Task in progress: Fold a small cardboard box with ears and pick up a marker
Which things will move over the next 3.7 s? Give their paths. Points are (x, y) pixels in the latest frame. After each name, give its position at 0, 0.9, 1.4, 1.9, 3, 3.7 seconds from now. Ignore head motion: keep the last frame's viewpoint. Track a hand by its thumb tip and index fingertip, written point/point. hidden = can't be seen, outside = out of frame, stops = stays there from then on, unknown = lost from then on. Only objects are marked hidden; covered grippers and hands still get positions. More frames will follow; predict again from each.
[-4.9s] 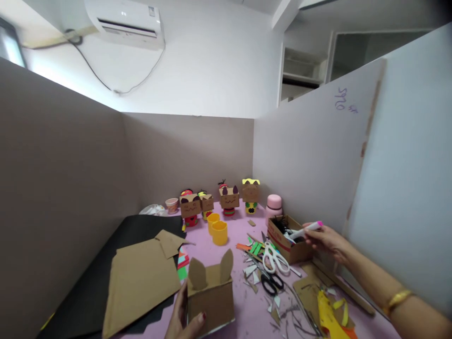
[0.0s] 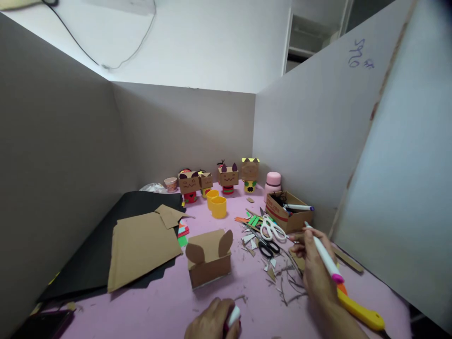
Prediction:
white marker with pink end: (324, 254) (274, 233) (273, 286) (249, 312) (279, 326) (278, 311)
triangular brown and white cardboard scrap: hidden (256, 226) (247, 264) (226, 305) (227, 310) (228, 312)
right hand: (305, 231)/(301, 231) (256, 228)/(260, 226) (251, 272)/(252, 263) (240, 310)/(230, 310) (246, 315)/(242, 320) (246, 303)/(249, 319)

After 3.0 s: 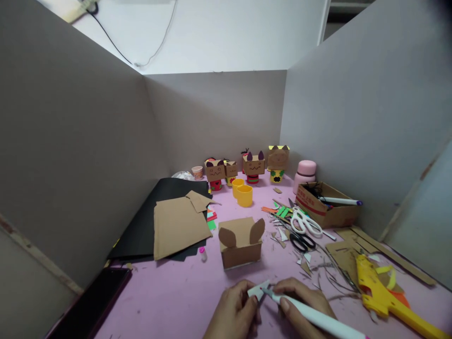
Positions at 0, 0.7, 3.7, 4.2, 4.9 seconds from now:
white marker with pink end: (318, 318) (316, 303) (310, 265) (308, 273) (325, 303)
white and pink marker cap: (203, 253) (203, 253) (203, 253) (202, 249) (251, 283)
triangular brown and white cardboard scrap: (258, 291) (258, 293) (262, 299) stops
left hand: (261, 294)/(262, 301) (250, 300)/(256, 305) unknown
right hand: (279, 301)/(274, 303) (278, 289)/(281, 304) (290, 253)/(279, 251) (286, 263)/(284, 271) (296, 291)/(287, 293)

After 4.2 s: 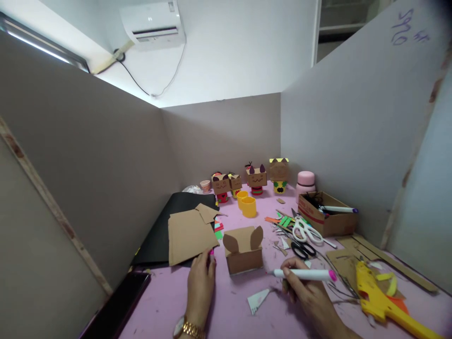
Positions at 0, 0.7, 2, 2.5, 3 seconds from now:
white marker with pink end: (304, 275) (315, 297) (298, 275) (315, 279) (319, 284)
white and pink marker cap: (212, 254) (253, 282) hidden hidden (262, 283)
left hand: (213, 256)/(211, 250) (249, 270)/(252, 283) unknown
right hand: (284, 265)/(284, 274) (289, 286)/(285, 291) (286, 266)/(281, 269) (292, 272)/(289, 282) (297, 276)/(294, 285)

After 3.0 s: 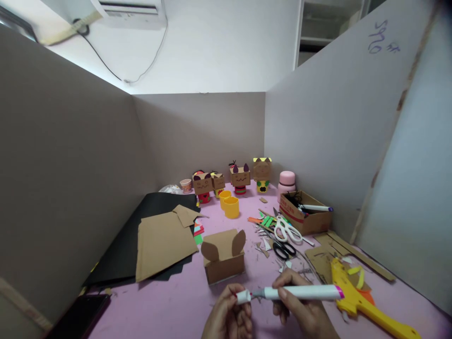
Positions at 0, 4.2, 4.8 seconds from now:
white marker with pink end: (302, 293) (274, 312) (258, 334)
white and pink marker cap: (243, 297) (250, 321) (237, 329)
left hand: (240, 293)/(240, 294) (258, 327)/(260, 329) (238, 305)/(250, 318)
right hand: (280, 286)/(277, 295) (280, 301)/(284, 300) (258, 337)/outside

